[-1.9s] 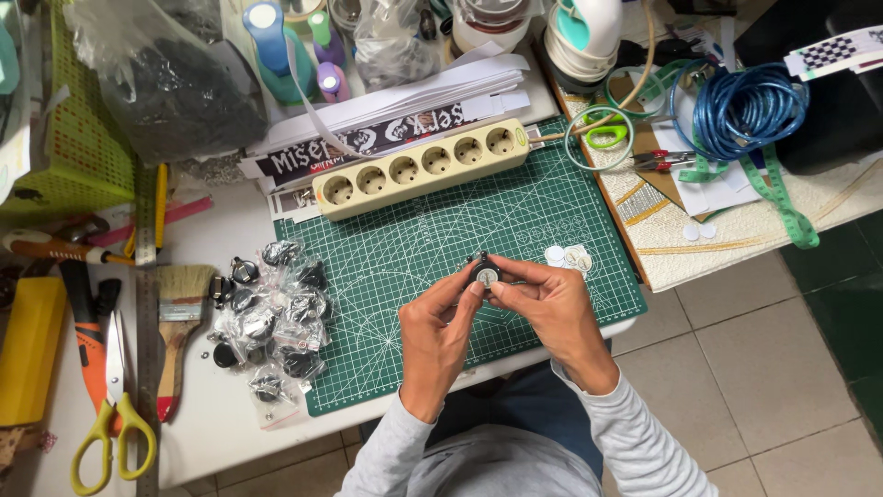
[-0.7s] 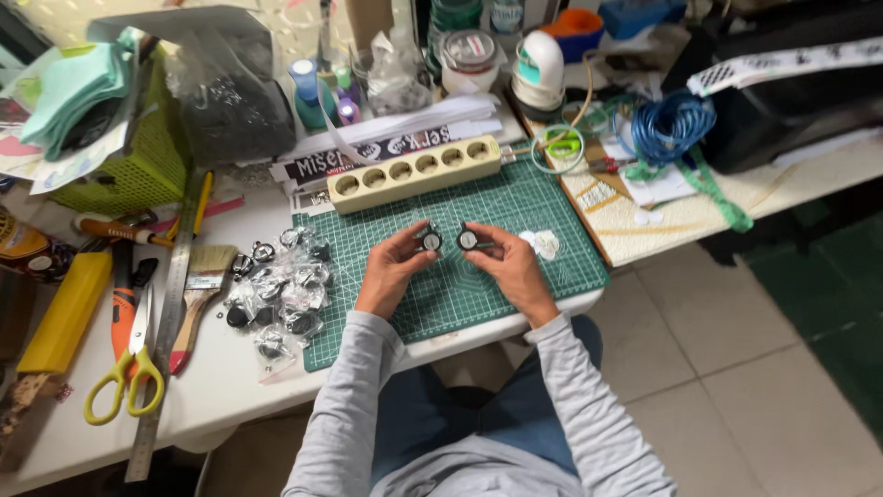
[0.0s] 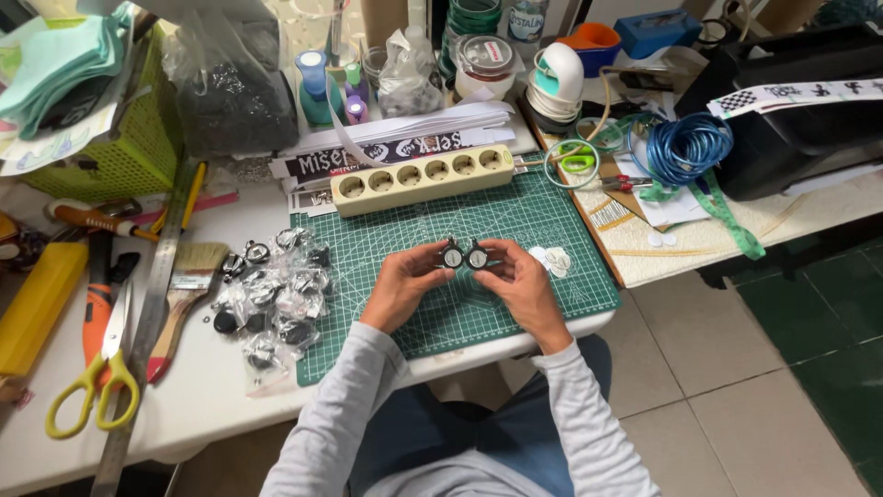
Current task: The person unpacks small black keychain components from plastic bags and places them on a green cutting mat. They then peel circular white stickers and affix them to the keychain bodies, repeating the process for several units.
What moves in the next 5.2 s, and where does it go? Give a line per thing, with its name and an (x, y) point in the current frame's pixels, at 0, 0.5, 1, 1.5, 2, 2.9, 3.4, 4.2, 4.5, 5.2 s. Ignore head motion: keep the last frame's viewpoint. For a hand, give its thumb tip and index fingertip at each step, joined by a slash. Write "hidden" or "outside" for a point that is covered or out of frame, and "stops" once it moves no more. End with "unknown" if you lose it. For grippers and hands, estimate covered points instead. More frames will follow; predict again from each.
black badge reel with white sticker: (477, 258) (479, 253) (480, 255) (480, 252) (482, 254) (481, 254) (481, 256) (462, 279) (532, 186) (523, 195)
black badge reel with white sticker: (453, 257) (459, 262) (457, 269) (457, 267) (455, 271) (458, 269) (460, 269) (427, 267) (436, 261) (465, 269)
left hand: (450, 273)/(450, 241) (452, 265)/(452, 234) (453, 265)/(453, 236) (453, 267)/(453, 236) (457, 270)/(455, 240) (454, 269)/(453, 239) (454, 269)/(454, 239) (436, 260)/(435, 242) (440, 255)/(434, 236) (454, 262)/(446, 228)
right hand: (477, 275)/(478, 245) (478, 268)/(481, 239) (479, 267)/(482, 238) (479, 265)/(482, 236) (482, 266)/(486, 239) (479, 267)/(483, 239) (479, 268)/(484, 240) (469, 287)/(471, 259) (530, 206)/(535, 180) (470, 249)/(462, 235)

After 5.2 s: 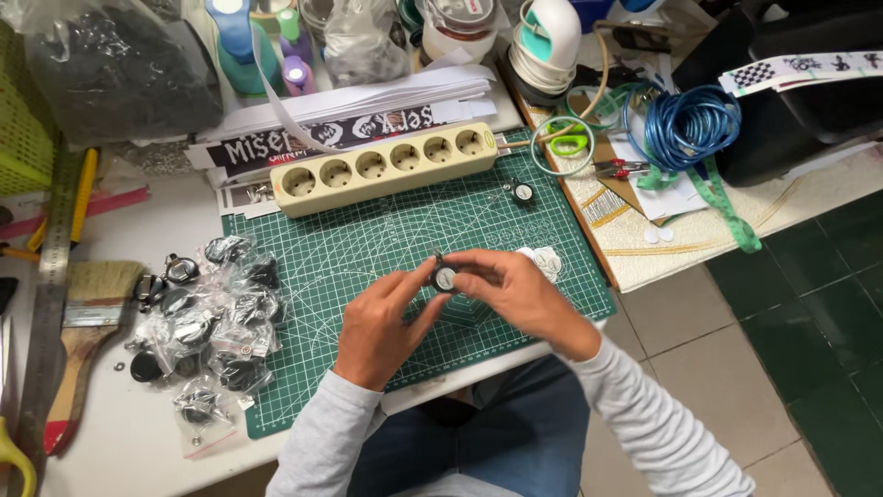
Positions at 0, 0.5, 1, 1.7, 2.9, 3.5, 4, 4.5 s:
black badge reel with white sticker: (444, 279) (534, 181) (533, 184) (532, 188) hidden (526, 190) stops
left hand: (442, 299)/(431, 258) (437, 292)/(430, 260) (434, 290)/(430, 263) (434, 292)/(431, 267) (445, 295)/(446, 272) (444, 292)/(448, 274) unknown
right hand: (461, 280)/(448, 257) (531, 184)/(532, 166) (511, 195)/(512, 181) (517, 210)/(517, 179) (551, 226)/(541, 198) (488, 333)/(481, 313) unknown

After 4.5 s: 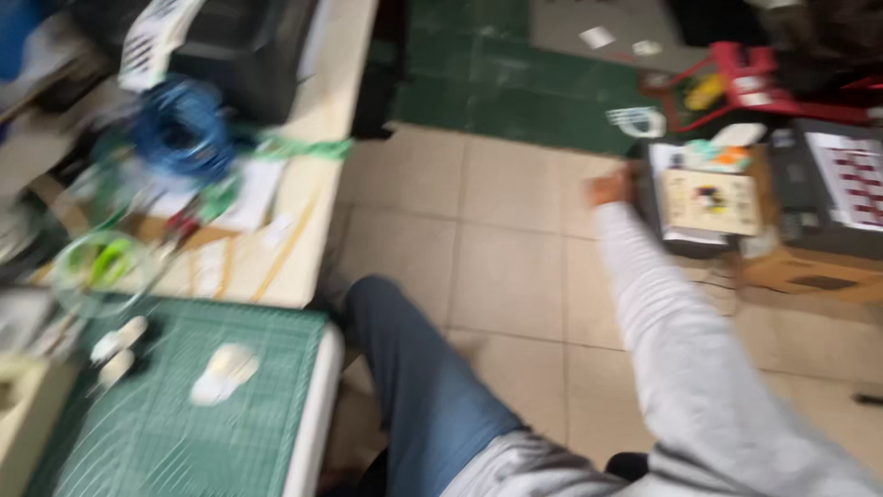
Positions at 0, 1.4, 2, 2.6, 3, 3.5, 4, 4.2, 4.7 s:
right hand: (521, 194)/(541, 168) outside outside outside outside outside outside outside outside

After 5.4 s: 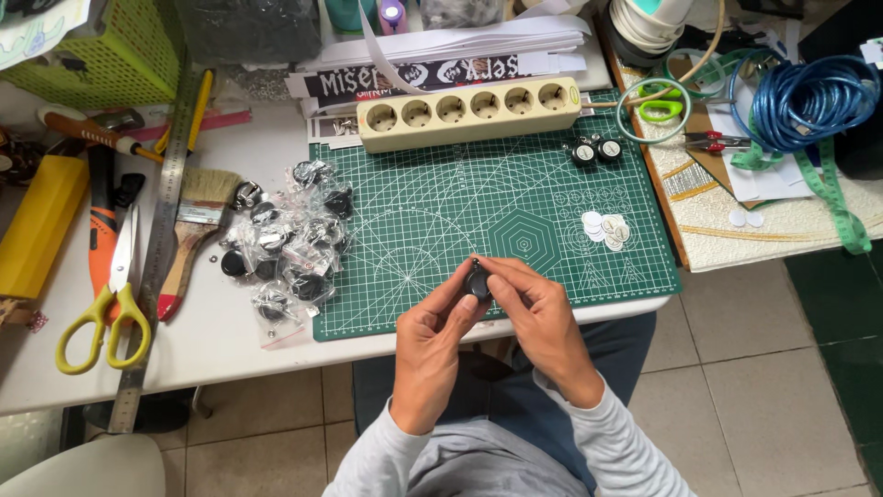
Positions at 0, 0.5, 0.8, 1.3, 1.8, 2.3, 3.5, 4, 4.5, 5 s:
plain black badge reel: (477, 283) (479, 281) (476, 282) (469, 284) (496, 324) (480, 239) stops
left hand: (475, 297)/(472, 260) (475, 300)/(476, 265) (464, 296)/(468, 261) (459, 299)/(464, 270) (478, 296)/(486, 285) (477, 219)/(484, 194) (461, 247)/(456, 223) stops
right hand: (491, 280)/(476, 257) (487, 282)/(476, 260) (490, 296)/(478, 253) (475, 311)/(480, 268) (499, 346)/(500, 306) (484, 261)/(490, 228) stops

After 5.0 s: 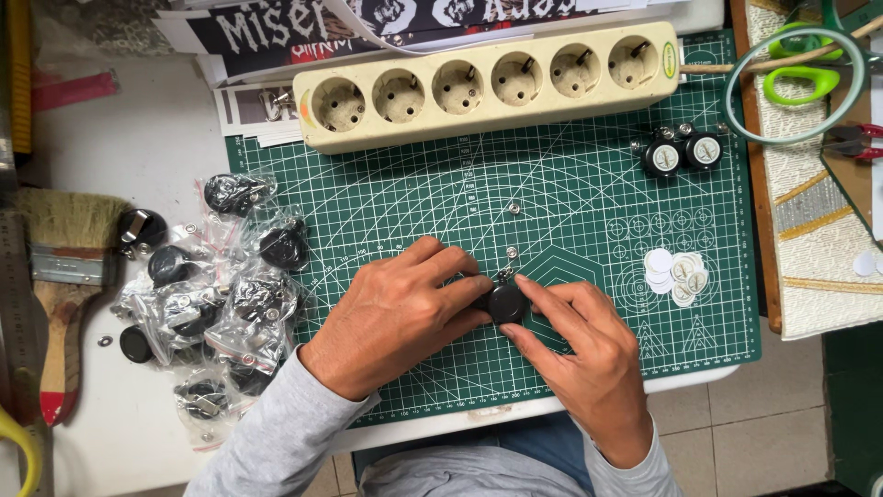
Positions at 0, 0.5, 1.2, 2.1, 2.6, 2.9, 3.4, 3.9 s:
plain black badge reel: (508, 304) (528, 323) stops
round white sticker: hidden hidden hidden hidden (712, 309) (705, 309) (618, 396) (579, 405)
left hand: (482, 323)/(482, 288) (498, 353)/(493, 270) (485, 377)/(478, 346) (494, 385)/(482, 371) (495, 386)/(481, 368) (495, 389)/(483, 373) (604, 433)/(607, 393) (574, 425)/(585, 393)
right hand: (507, 331)/(522, 278) (544, 339)/(551, 283) (769, 329)/(776, 299) (681, 306)/(691, 272) (724, 305)/(727, 279) (715, 324)/(722, 287) (622, 398)/(625, 371) (607, 398)/(581, 380)

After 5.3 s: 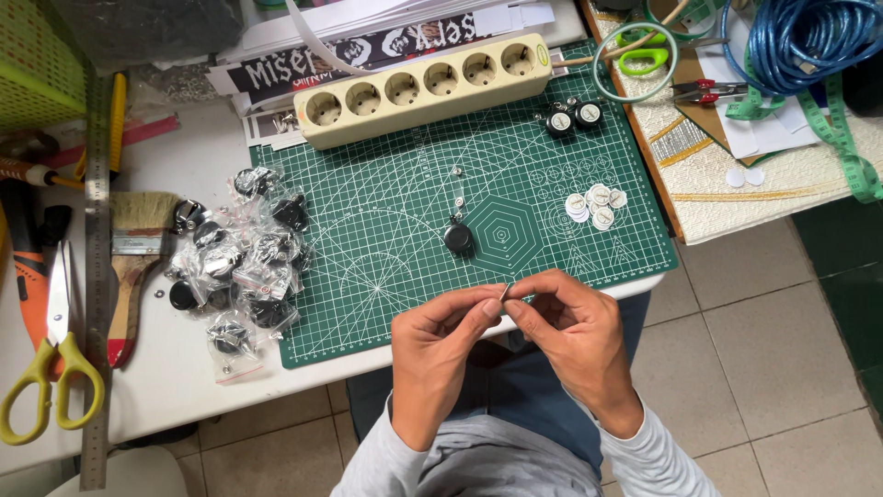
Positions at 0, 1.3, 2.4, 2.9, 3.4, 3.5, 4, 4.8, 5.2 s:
round white sticker: (504, 294) (496, 305) (496, 306) (494, 310) (492, 311) (491, 310) (491, 313) (494, 308) (463, 316)
left hand: (492, 306)/(497, 289) (488, 313)/(492, 305) (493, 319)/(492, 307) (490, 320)/(489, 309) (489, 322)/(487, 313) (489, 322)/(487, 313) (488, 325)/(487, 312) (484, 317)/(489, 309) (452, 321)/(459, 318)
right hand: (509, 308)/(511, 294) (512, 321)/(505, 304) (513, 322)/(503, 308) (513, 325)/(502, 311) (514, 326)/(501, 315) (514, 326)/(502, 316) (512, 326)/(501, 314) (512, 313)/(500, 308) (640, 250)/(633, 248)

